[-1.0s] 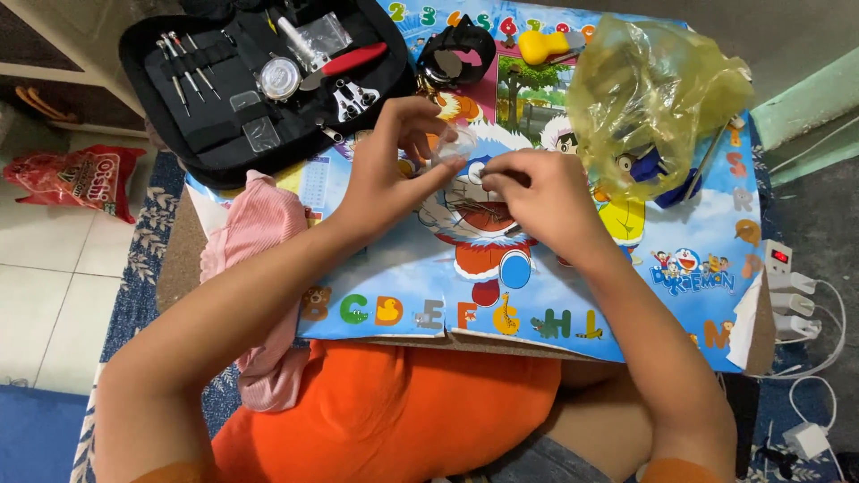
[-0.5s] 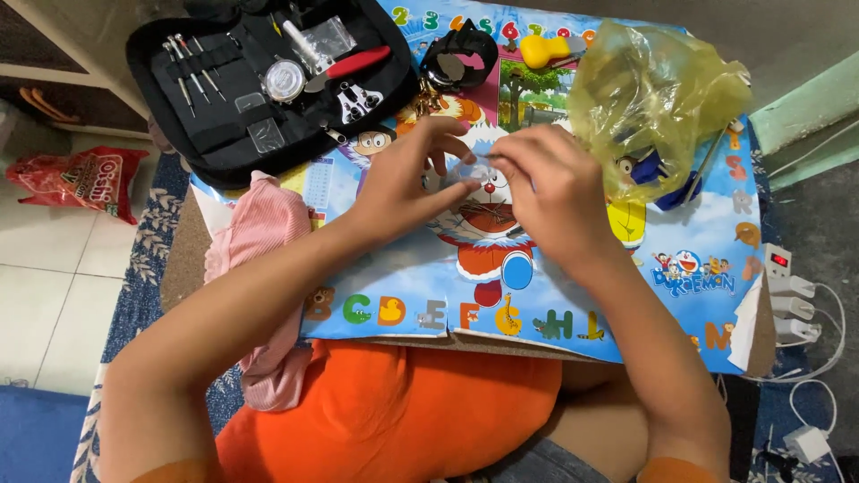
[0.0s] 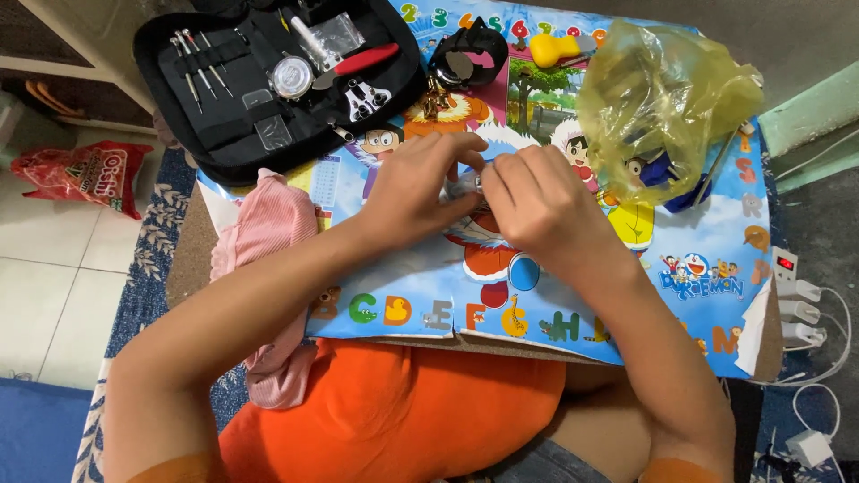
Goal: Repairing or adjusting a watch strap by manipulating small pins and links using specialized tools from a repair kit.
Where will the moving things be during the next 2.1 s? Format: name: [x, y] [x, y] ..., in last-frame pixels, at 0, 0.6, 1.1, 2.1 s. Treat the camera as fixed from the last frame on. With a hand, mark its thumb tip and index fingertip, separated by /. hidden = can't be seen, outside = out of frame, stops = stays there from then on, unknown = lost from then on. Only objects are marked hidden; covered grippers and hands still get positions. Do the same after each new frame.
small clear plastic bag: [464, 185] [473, 189] [477, 173] [464, 151]
metal tweezers: hidden hidden [549, 220] [558, 153]
left hand: [476, 189]/[485, 142] [483, 201]/[485, 145] [478, 188]/[468, 128] [465, 164]/[447, 109]
right hand: [486, 158]/[485, 167] [487, 180]/[485, 175] [531, 157]/[525, 147] [551, 159]/[558, 147]

